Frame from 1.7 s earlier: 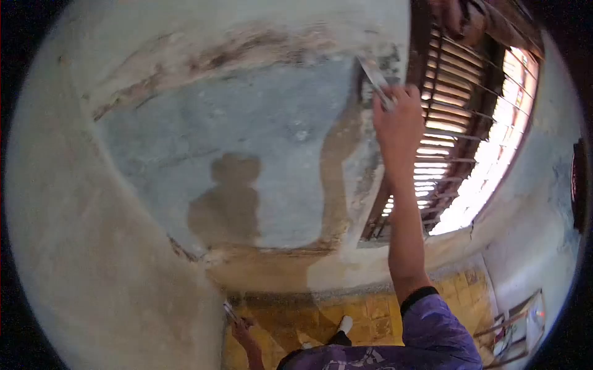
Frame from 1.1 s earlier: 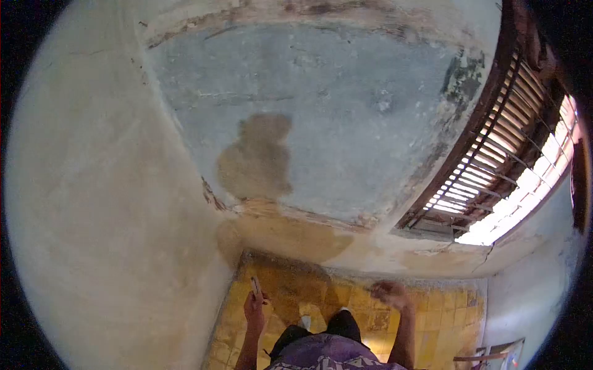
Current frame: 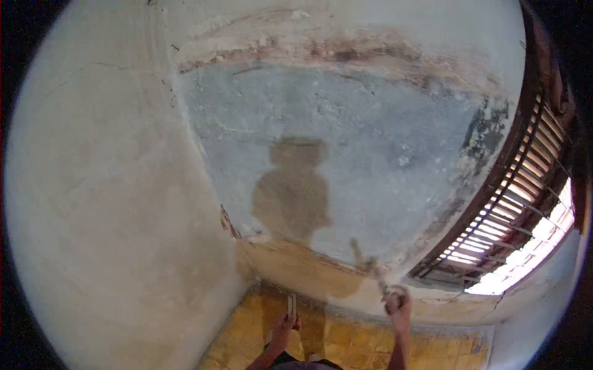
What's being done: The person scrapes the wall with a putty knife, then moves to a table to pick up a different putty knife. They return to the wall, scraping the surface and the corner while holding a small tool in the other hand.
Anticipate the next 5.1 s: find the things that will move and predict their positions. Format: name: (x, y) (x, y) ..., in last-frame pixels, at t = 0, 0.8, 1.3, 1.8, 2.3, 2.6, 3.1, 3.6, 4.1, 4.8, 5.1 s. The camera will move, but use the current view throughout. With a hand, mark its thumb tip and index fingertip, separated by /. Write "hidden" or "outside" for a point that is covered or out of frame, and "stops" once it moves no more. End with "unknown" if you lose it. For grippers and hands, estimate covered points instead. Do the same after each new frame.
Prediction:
metal putty knife: (383, 285) (321, 28) (303, 19) (286, 46) (305, 216) (336, 350) outside hidden hidden hidden hidden
small slim silver tool: (292, 306) (214, 250) (229, 239) (226, 246) (243, 264) (285, 279) outside outside outside hidden hidden
left hand: (293, 315)/(298, 317) (214, 250)/(216, 251) (229, 243)/(230, 248) (227, 251)/(227, 254) (244, 267)/(245, 268) (279, 280)/(278, 283) outside outside outside unknown
right hand: (389, 293)/(389, 290) (323, 38)/(343, 40) (303, 22)/(327, 28) (283, 45)/(305, 58) (304, 231)/(316, 236) (321, 357)/(326, 361) outside unknown

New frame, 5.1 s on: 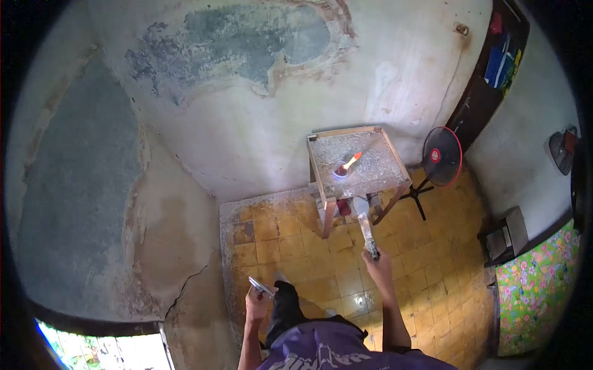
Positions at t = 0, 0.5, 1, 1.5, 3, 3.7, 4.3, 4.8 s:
metal putty knife: (368, 237) (302, 209) (315, 93) (316, 15) (283, 87) (293, 44) (301, 19) (306, 24)
small slim silver tool: (260, 287) (236, 195) (243, 148) (238, 119) (231, 112) (249, 118) (242, 131) (246, 126)
left hand: (268, 292)/(269, 287) (234, 204)/(236, 198) (244, 152)/(246, 150) (237, 120)/(240, 122) (232, 112)/(235, 115) (248, 118)/(250, 119) (242, 134)/(245, 134) (246, 128)/(247, 127)
right hand: (361, 256)/(367, 253) (301, 219)/(309, 215) (310, 99)/(316, 92) (315, 20)/(320, 16) (283, 91)/(291, 88) (281, 48)/(289, 48) (284, 30)/(295, 26) (292, 35)/(300, 31)

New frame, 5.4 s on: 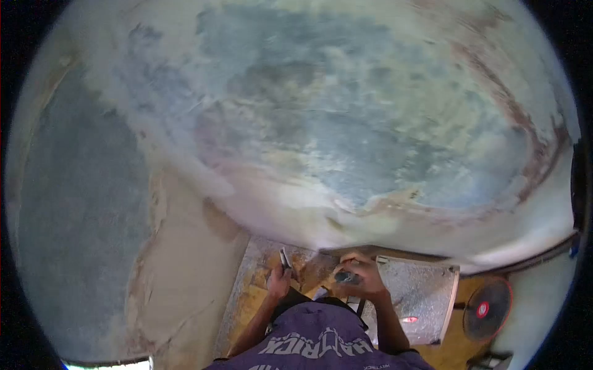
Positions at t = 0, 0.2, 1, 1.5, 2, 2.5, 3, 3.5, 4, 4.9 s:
metal putty knife: (344, 275) (330, 275) (305, 249) (292, 208) (284, 201) (293, 255) (291, 242) (295, 195) (274, 186) (299, 192)
small slim silver tool: (285, 260) (276, 269) (258, 277) (251, 279) (243, 270) (253, 230) (245, 227) (200, 232) (184, 228) (229, 187)
left hand: (287, 268)/(290, 268) (279, 276)/(281, 275) (268, 276)/(269, 279) (259, 277)/(260, 282) (248, 273)/(250, 275) (260, 224)/(262, 212) (254, 222)/(260, 211) (213, 230)/(218, 223) (196, 225)/(200, 223) (226, 179)/(236, 175)
right hand: (333, 285)/(339, 269) (322, 283)/(330, 271) (283, 281)/(302, 275) (269, 225)/(283, 232) (257, 212)/(271, 217) (281, 255)/(287, 254) (271, 233)/(289, 237) (298, 191)/(299, 200) (276, 185)/(276, 197) (308, 185)/(305, 190)

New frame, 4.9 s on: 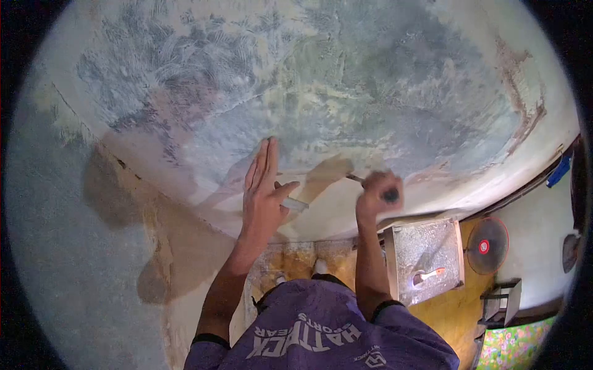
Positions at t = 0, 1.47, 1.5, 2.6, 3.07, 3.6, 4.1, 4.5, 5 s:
metal putty knife: (371, 187) (365, 206) (365, 205) (378, 200) (372, 202) (370, 199) (365, 196) (344, 227) (397, 201)
small slim silver tool: (291, 203) (281, 203) (282, 204) (276, 197) (273, 205) (275, 206) (278, 203) (268, 216) (259, 273)
left hand: (280, 193)/(299, 186) (276, 199)/(282, 190) (275, 200)/(281, 190) (268, 204)/(282, 193) (265, 199)/(280, 195) (268, 201)/(282, 191) (272, 204)/(285, 194) (269, 200)/(288, 197) (271, 256)/(280, 258)
right hand: (379, 178)/(376, 183) (355, 213)/(352, 204) (356, 218)/(352, 210) (367, 212)/(367, 210) (359, 211)/(358, 208) (355, 209)/(355, 208) (356, 193)/(359, 195) (335, 234)/(339, 225) (400, 218)/(401, 227)

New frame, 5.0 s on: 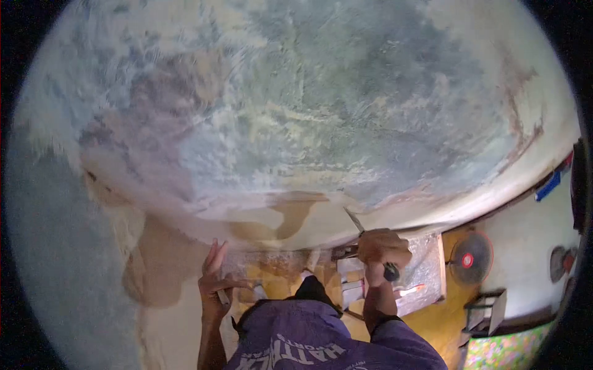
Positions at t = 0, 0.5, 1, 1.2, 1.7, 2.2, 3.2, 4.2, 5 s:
metal putty knife: (366, 237) (357, 229) (358, 232) (354, 227) (357, 232) (355, 237) (361, 231) (347, 226) (342, 227)
small slim silver tool: (222, 295) (263, 307) (276, 306) (272, 305) (268, 300) (272, 295) (277, 293) (276, 294) (262, 298)
left hand: (235, 279)/(244, 282) (267, 291)/(271, 290) (277, 295)/(278, 294) (276, 292)/(277, 290) (277, 286)/(283, 284) (281, 280)/(289, 279) (286, 278)/(299, 281) (287, 284)/(301, 282) (277, 282)/(281, 289)
right hand: (366, 257)/(369, 264) (346, 259)/(346, 246) (347, 265)/(347, 258) (340, 267)/(348, 257) (334, 262)/(347, 258) (332, 265)/(338, 257) (334, 268)/(349, 261) (328, 253)/(331, 246) (314, 244)/(326, 244)

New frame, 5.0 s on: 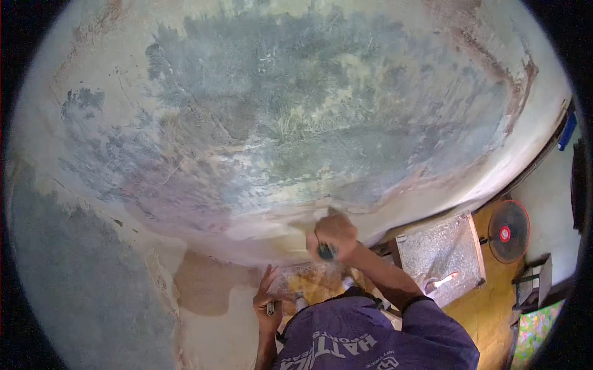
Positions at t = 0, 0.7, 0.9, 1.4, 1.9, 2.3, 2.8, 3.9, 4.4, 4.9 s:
metal putty knife: (329, 233) (322, 241) (320, 234) (331, 232) (347, 238) (338, 232) (333, 231) (337, 234) (338, 246) (341, 236)
small slim silver tool: (271, 307) (260, 307) (257, 306) (258, 303) (261, 303) (263, 303) (264, 304) (263, 306) (267, 308) (267, 311)
left hand: (283, 292)/(289, 297) (272, 293)/(278, 296) (270, 293)/(275, 294) (270, 290)/(277, 294) (272, 290)/(283, 292) (273, 295)/(285, 293) (274, 295)/(286, 296) (263, 294)/(275, 292) (277, 298)/(288, 298) (276, 299)/(288, 300)
right hand: (304, 253)/(314, 252) (298, 259)/(310, 267) (300, 252)/(307, 253) (316, 244)/(325, 252) (333, 256)/(337, 251) (327, 256)/(333, 251) (314, 249)/(323, 250) (314, 259)/(321, 253) (318, 268)/(332, 268) (318, 253)/(326, 251)

